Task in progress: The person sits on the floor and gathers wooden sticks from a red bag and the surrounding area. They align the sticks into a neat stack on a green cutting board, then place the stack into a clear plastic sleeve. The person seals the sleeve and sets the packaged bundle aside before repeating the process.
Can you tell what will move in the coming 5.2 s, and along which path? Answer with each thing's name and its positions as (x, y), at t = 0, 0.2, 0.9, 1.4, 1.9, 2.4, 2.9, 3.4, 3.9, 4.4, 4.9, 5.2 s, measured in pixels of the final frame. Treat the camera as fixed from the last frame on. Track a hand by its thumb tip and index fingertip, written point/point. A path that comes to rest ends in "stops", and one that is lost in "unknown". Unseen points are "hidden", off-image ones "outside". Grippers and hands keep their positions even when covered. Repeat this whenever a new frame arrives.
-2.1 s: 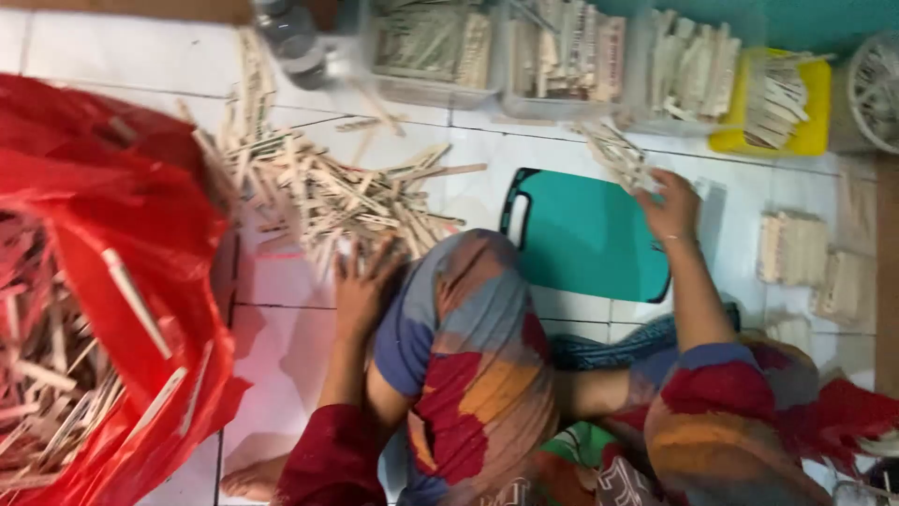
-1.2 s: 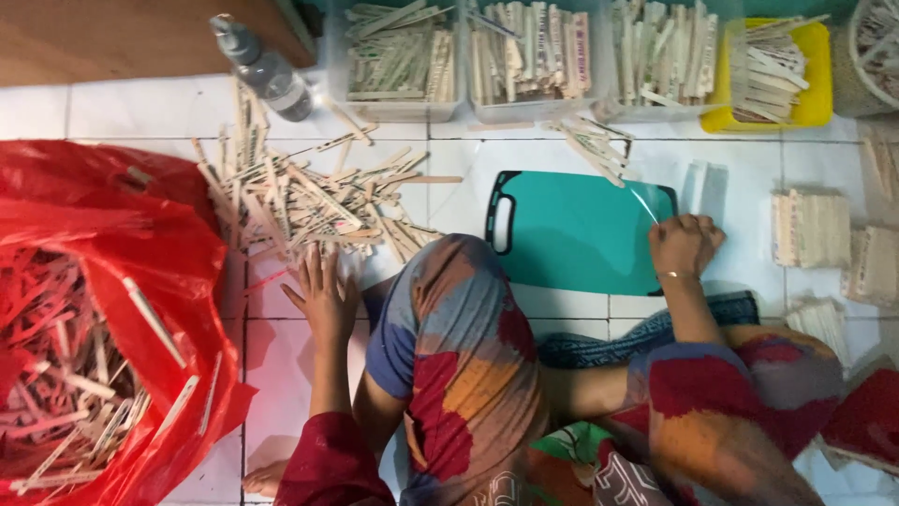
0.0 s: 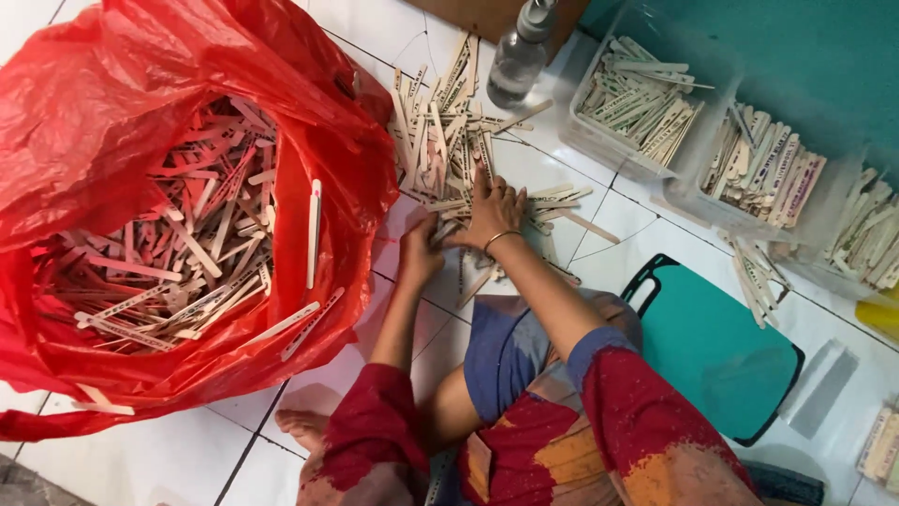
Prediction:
bundle of wooden sticks: (464, 190) (466, 194) (448, 209) (462, 217) (437, 185) (455, 193) (458, 207) (442, 187) (468, 238) (460, 246) (455, 244) (446, 233)
left hand: (444, 251)/(447, 213) (456, 274)/(439, 222) (424, 254)/(395, 219) (457, 264)/(437, 240) (448, 230)/(413, 212) (481, 167)/(397, 124) (446, 158)/(430, 168) (436, 142)/(436, 122) (496, 297)/(459, 218) (470, 263)/(469, 219) (465, 250)/(458, 229) (456, 247)/(449, 226)
right hand: (449, 242)/(481, 163) (448, 230)/(481, 165) (478, 239)/(482, 171) (482, 261)/(512, 187) (427, 218)/(472, 148) (483, 218)/(484, 173) (478, 231)/(488, 209) (488, 241)/(497, 220) (451, 248)/(469, 226) (441, 259)/(462, 217) (500, 286)/(477, 210) (535, 273)/(560, 218)

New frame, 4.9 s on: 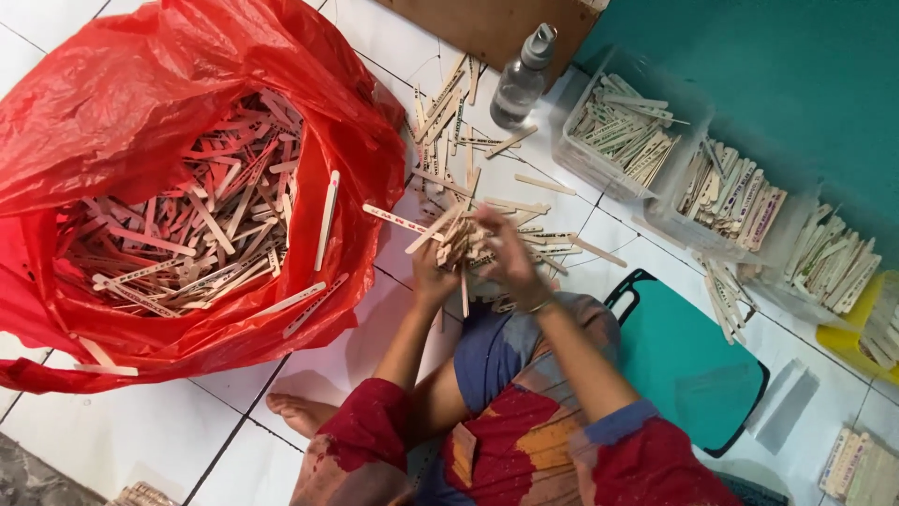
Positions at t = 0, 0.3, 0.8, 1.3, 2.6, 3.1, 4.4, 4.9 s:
bundle of wooden sticks: (455, 239) (449, 228) (460, 243) (455, 253) (451, 239) (458, 246) (466, 231) (642, 344)
left hand: (460, 255)/(456, 234) (452, 251)/(447, 230) (429, 282)/(449, 228) (463, 258)/(446, 252) (474, 235)/(460, 221) (486, 246)/(470, 232) (468, 215)/(473, 216) (655, 326)/(656, 324)
right hand: (494, 276)/(475, 213) (524, 284)/(548, 234) (429, 270)/(443, 211) (426, 261)/(444, 218) (456, 277)/(467, 238) (485, 251)/(486, 226) outside unknown

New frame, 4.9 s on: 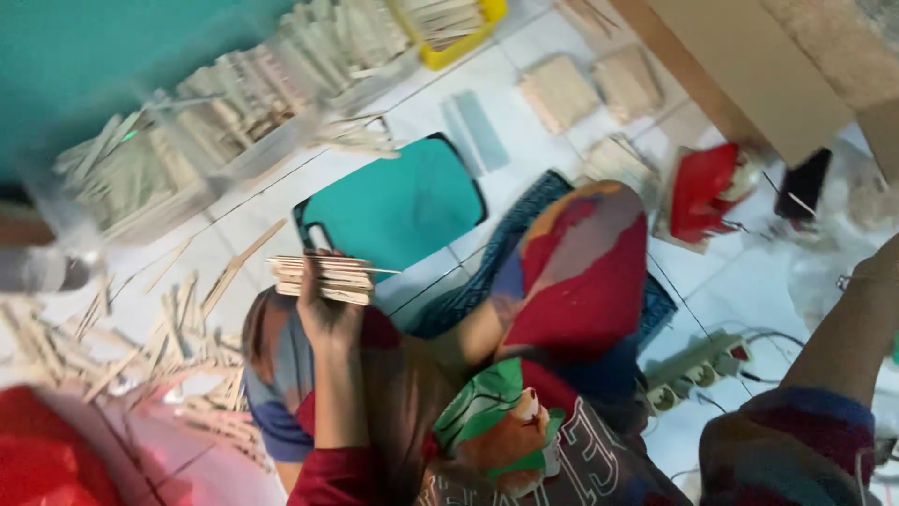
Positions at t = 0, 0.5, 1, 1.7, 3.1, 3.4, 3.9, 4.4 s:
bundle of wooden sticks: (323, 277) (411, 272) (439, 266) (396, 243) (401, 239) (401, 236) (403, 234) (399, 241)
single plain wooden stick: (762, 181) (890, 250) hidden hidden hidden hidden hidden hidden
left hand: (308, 260)/(311, 255) (406, 256)/(405, 246) (443, 246)/(442, 241) (421, 237)/(411, 234) (412, 221)/(401, 218) stops

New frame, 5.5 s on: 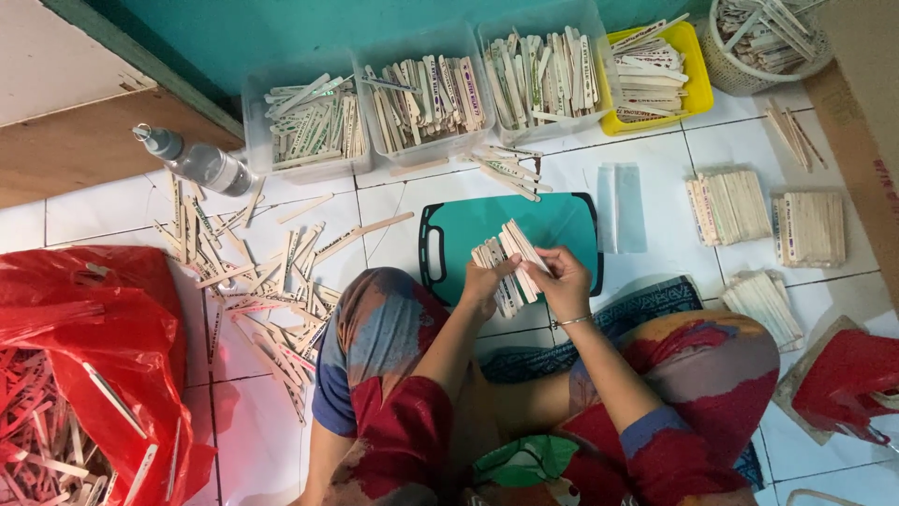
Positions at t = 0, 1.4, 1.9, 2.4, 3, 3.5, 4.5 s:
bundle of wooden sticks: (511, 266) (515, 267) (514, 262) (516, 262) (515, 262) (525, 254) (528, 252)
left hand: (525, 255)/(514, 250) (525, 254)/(517, 250) (530, 256)/(514, 255) (523, 252)/(515, 252) (502, 235)/(508, 245) (520, 247)/(521, 251) (523, 255)/(519, 252)
right hand: (523, 265)/(536, 253) (522, 268)/(533, 248) (518, 270)/(536, 244) (523, 261)/(536, 238) (507, 275)/(527, 248) (520, 266)/(541, 239) (522, 264)/(545, 236)

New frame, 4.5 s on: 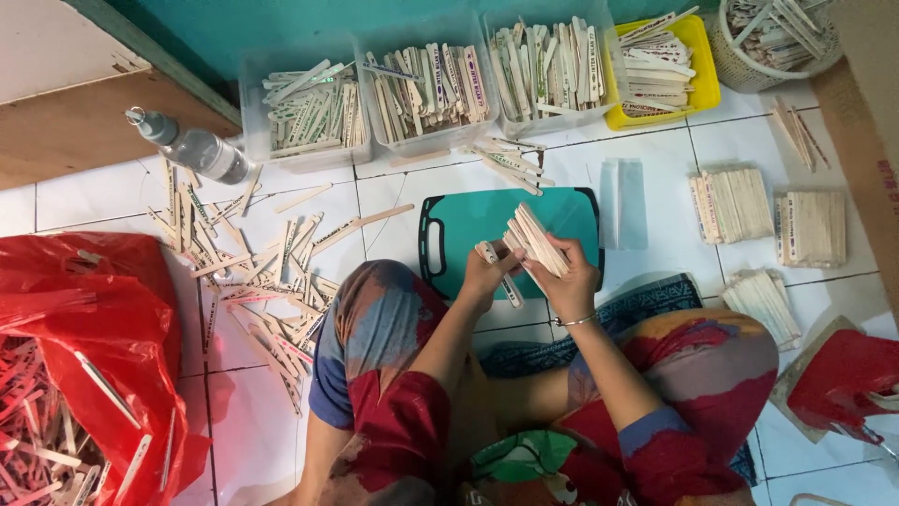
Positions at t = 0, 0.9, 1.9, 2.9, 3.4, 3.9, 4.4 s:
left hand: (526, 249)/(522, 246) (528, 245)/(521, 248) (533, 248)/(527, 242) (528, 249)/(529, 248) (527, 248)/(522, 246) (518, 247)/(503, 217) (518, 252)/(503, 218)
right hand: (525, 258)/(549, 230) (527, 259)/(542, 236) (528, 261)/(565, 228) (529, 259)/(570, 227) (525, 273)/(555, 228) stops

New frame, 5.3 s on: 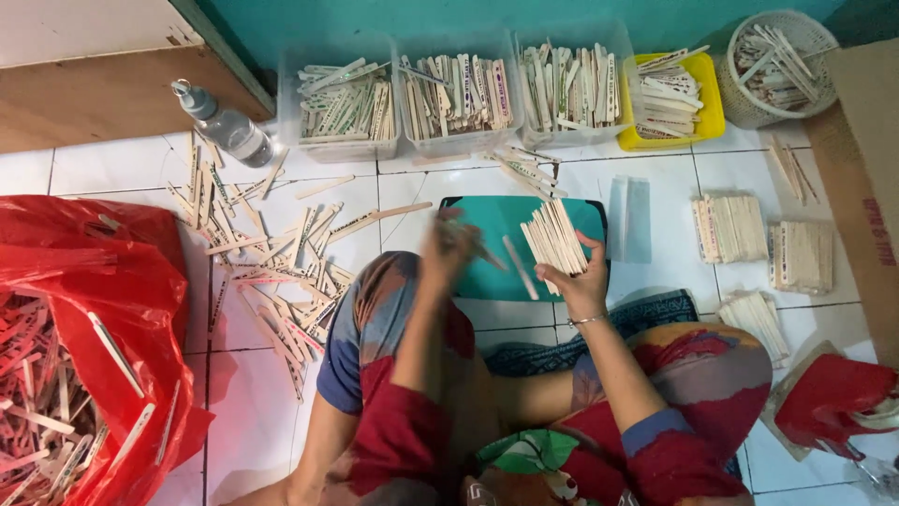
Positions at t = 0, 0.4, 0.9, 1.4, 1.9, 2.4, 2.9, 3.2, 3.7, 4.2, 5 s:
bundle of wooden sticks: (555, 243) (540, 249) (522, 247) (521, 247) (519, 245) (533, 270) (525, 264) (523, 263) (520, 263) stops
single printed wooden stick: (480, 250) (237, 245) (240, 245) (240, 245) (240, 245) (240, 245) (240, 245) (240, 245) (240, 245) (240, 245) hidden
left hand: (464, 232)/(458, 212) (287, 257)/(268, 239) (509, 274)/(532, 232) (513, 269)/(529, 227) (511, 268)/(531, 233) (525, 291)/(540, 251) (526, 286)/(535, 241) (520, 291)/(531, 247) (518, 266)/(520, 221) (326, 255)/(296, 247) (274, 289)/(276, 292)
right hand: (535, 267)/(572, 234) (521, 272)/(553, 239) (511, 272)/(529, 233) (547, 255)/(557, 236) (526, 293)/(522, 289) (571, 263)/(555, 255) (537, 278)/(543, 236) (532, 290)/(533, 242) (527, 287)/(527, 247) (523, 283)/(523, 244) (513, 281)/(519, 243)

